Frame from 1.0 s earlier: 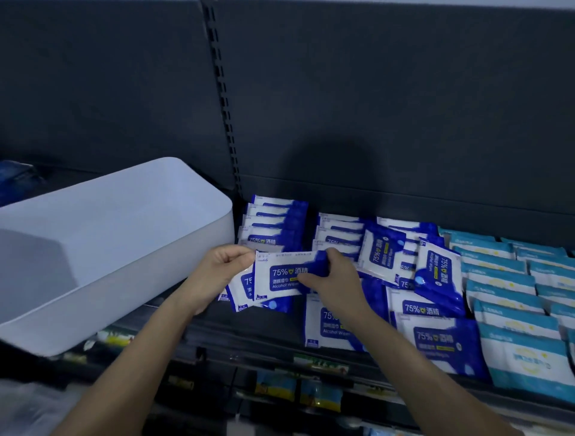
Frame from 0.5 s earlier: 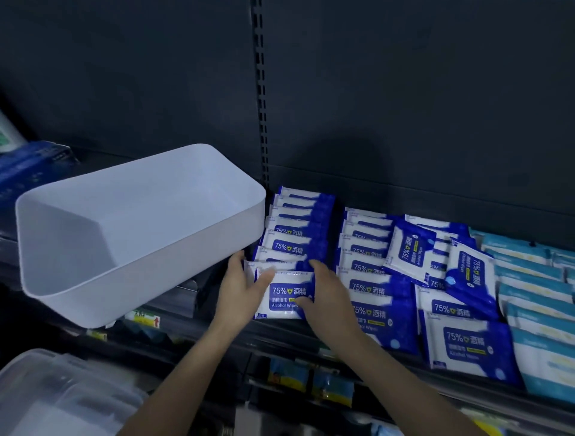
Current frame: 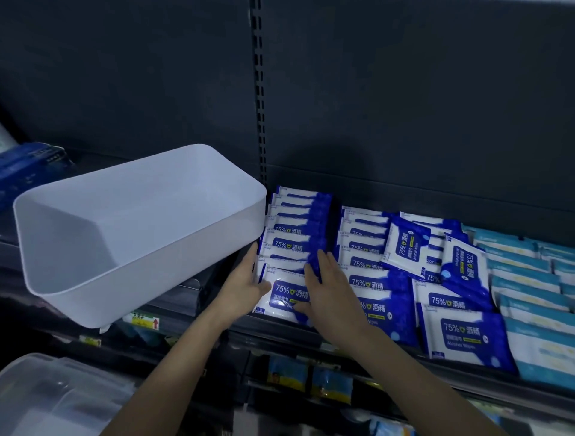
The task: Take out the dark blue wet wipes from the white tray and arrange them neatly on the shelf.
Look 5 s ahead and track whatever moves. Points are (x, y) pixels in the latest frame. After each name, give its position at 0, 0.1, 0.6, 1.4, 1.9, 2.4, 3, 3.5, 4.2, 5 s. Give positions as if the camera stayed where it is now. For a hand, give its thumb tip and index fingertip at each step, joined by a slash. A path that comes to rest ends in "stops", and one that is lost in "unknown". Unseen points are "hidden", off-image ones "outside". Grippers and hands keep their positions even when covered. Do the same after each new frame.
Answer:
dark blue wet wipes pack: (407, 245) (407, 245) (407, 245) (407, 245) (414, 245) (413, 234) (377, 310) (376, 295) (372, 318) (367, 320)
dark blue wet wipes pack: (465, 268) (465, 268) (465, 268) (465, 268) (464, 265) (460, 269) (450, 256) (438, 267) (448, 283) (492, 314)
left hand: (270, 281)/(271, 239) (276, 275)/(275, 238) (275, 280)/(274, 240) (345, 257)/(335, 225) (411, 259)/(398, 237) (395, 230)/(399, 227) (373, 288)/(381, 288) (373, 303)/(389, 259) (379, 302)/(370, 248) (434, 304)/(441, 282)
right hand: (290, 298)/(307, 253) (289, 293)/(304, 250) (288, 306)/(297, 248) (395, 261)/(396, 245) (446, 274)/(461, 249) (453, 259)/(474, 251) (448, 243)/(452, 237) (439, 256)/(439, 245) (451, 274)/(454, 274) (501, 300)/(498, 293)

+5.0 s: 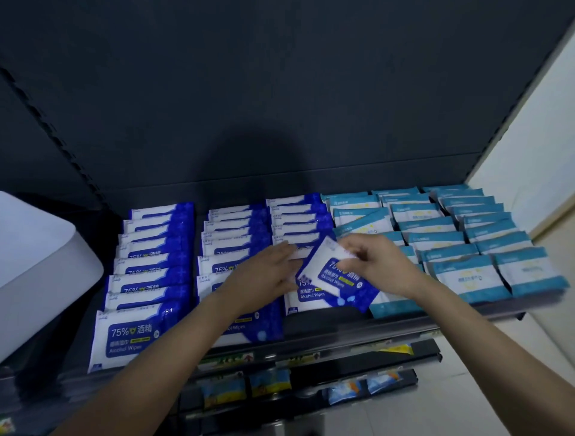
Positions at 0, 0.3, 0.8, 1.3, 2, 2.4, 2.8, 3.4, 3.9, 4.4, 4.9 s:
dark blue wet wipes pack: (340, 273) (322, 302) (322, 308) stops
left hand: (295, 282)/(301, 258) (259, 282)/(265, 263) (224, 270)/(217, 250) (222, 228)/(225, 217) (236, 227)/(228, 215) (245, 238)/(237, 215) (277, 272)/(273, 236) (318, 254)/(313, 223) (319, 257)/(313, 226) (316, 261)/(307, 228) (312, 293)/(293, 246)
right hand: (337, 261)/(333, 256) (313, 297)/(294, 273) (256, 282)/(265, 239) (236, 259)/(251, 223) (237, 254)/(252, 222) (272, 254)/(277, 228) (297, 280)/(303, 246) (358, 230)/(348, 217) (368, 227)/(366, 223) (356, 231)/(355, 216) (324, 303)/(329, 249)

